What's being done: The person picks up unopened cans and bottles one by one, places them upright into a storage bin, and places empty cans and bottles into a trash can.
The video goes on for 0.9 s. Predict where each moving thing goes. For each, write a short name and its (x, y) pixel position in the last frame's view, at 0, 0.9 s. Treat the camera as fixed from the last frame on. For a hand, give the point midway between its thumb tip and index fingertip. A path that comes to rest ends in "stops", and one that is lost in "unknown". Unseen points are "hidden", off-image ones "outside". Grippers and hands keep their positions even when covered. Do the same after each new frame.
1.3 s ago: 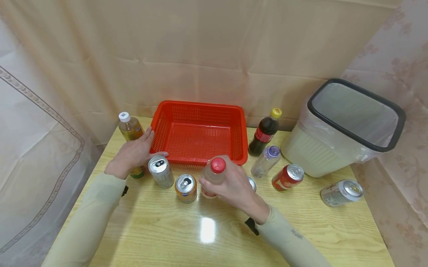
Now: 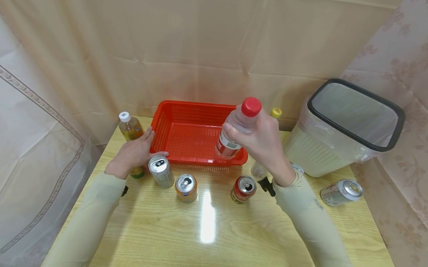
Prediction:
clear water bottle with red cap: (237, 131) (228, 104)
right hand: (233, 120) (223, 87)

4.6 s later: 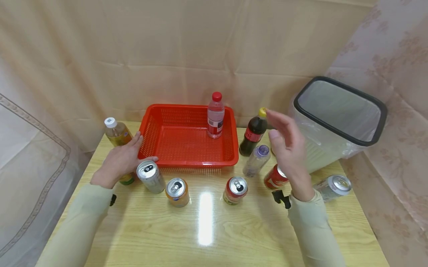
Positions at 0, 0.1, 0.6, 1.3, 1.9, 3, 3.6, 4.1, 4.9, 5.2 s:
cola bottle with yellow cap: (253, 133) (253, 133) (253, 133) (253, 133) (254, 133) (254, 133) (256, 131) (259, 128) (264, 118) (266, 113)
right hand: (271, 121) (274, 124) (270, 122) (261, 116) (255, 119) (254, 124) (258, 121) (259, 119) (264, 107) (266, 100)

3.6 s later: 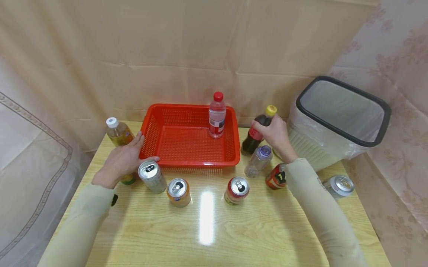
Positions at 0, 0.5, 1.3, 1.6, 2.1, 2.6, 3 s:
cola bottle with yellow cap: (257, 131) (260, 128) (266, 118) (268, 113) (266, 110) (250, 108) (232, 113)
right hand: (259, 121) (260, 119) (266, 107) (268, 100) (265, 95) (250, 94) (230, 100)

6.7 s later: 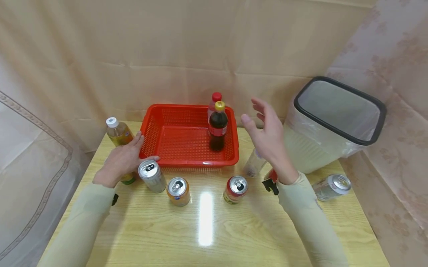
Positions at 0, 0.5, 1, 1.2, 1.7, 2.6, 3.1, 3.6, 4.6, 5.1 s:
right hand: (247, 106) (281, 118) (301, 139) (308, 146) (336, 161) (350, 176) (337, 177) (337, 178) stops

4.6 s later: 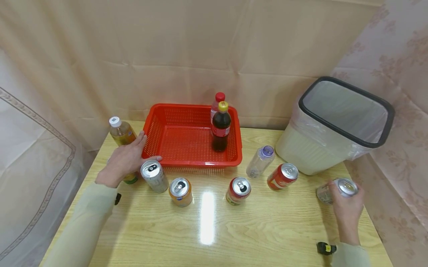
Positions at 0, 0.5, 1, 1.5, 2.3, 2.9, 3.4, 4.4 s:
silver Diet Coke can: (337, 191) (338, 191) (338, 190) (338, 188) (333, 177) (314, 165) (288, 155) (238, 142)
right hand: (343, 182) (343, 183) (342, 181) (341, 177) (337, 167) (318, 156) (291, 147) (234, 135)

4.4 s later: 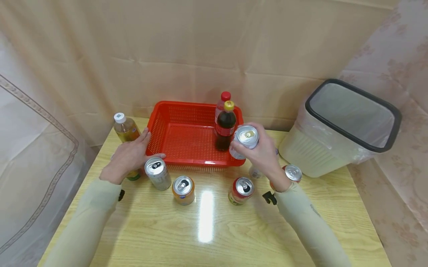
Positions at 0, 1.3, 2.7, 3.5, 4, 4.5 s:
silver Diet Coke can: (243, 142) (226, 146) stops
right hand: (239, 134) (223, 143) (226, 145) (232, 147) (270, 144) (342, 132)

